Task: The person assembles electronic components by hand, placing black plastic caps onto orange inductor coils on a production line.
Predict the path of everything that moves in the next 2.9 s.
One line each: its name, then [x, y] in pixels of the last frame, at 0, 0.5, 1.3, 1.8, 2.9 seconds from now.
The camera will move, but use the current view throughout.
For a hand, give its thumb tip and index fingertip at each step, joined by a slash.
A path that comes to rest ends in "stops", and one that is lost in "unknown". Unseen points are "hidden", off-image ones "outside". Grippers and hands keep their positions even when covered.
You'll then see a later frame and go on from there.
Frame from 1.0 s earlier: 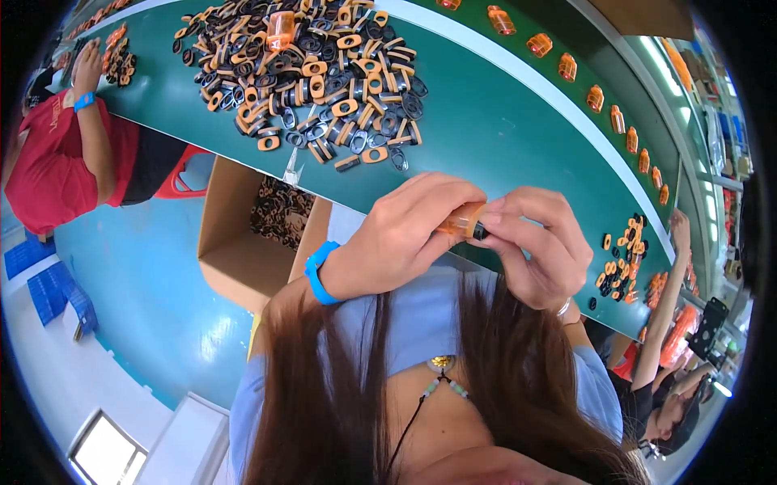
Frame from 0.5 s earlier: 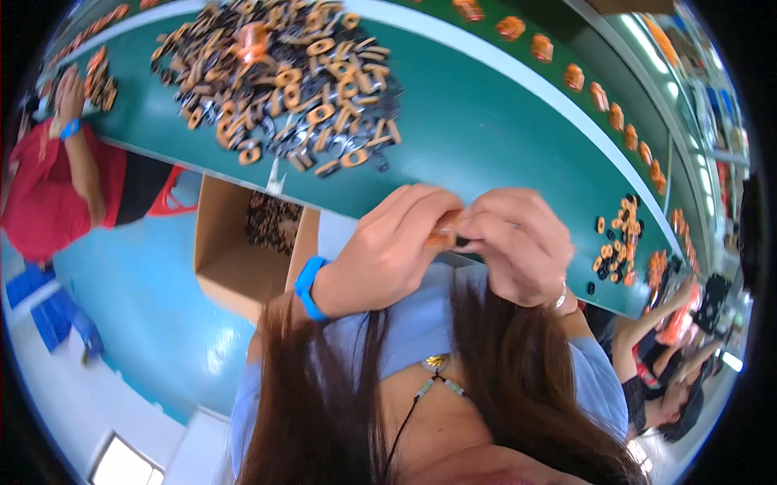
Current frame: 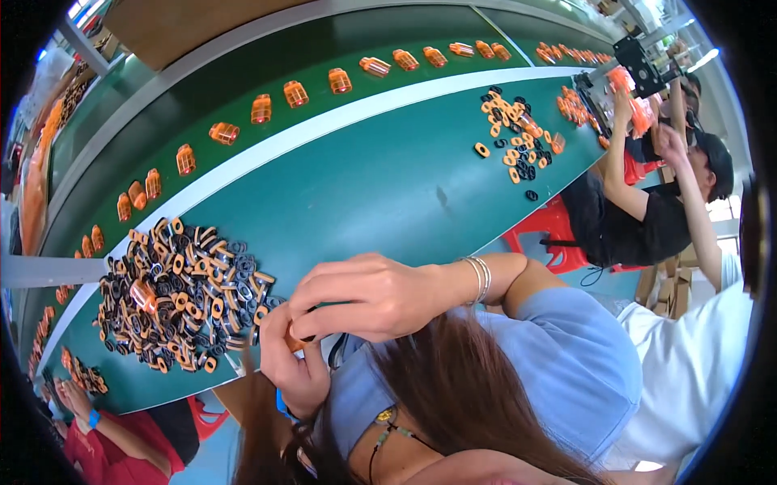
translucent orange plastic housing: [293, 339] [295, 339] [294, 312] [294, 324] [271, 344]
black plastic cap: [306, 337] [305, 336] [279, 293] [275, 303] [329, 212]
left hand: [312, 325]/[291, 307] [308, 325]/[289, 307] [275, 312]/[290, 288] [268, 318]/[292, 277] [273, 366]/[268, 298]
right hand: [327, 325]/[307, 330] [324, 332]/[307, 326] [308, 287]/[280, 288] [293, 283]/[272, 293] [329, 217]/[315, 208]

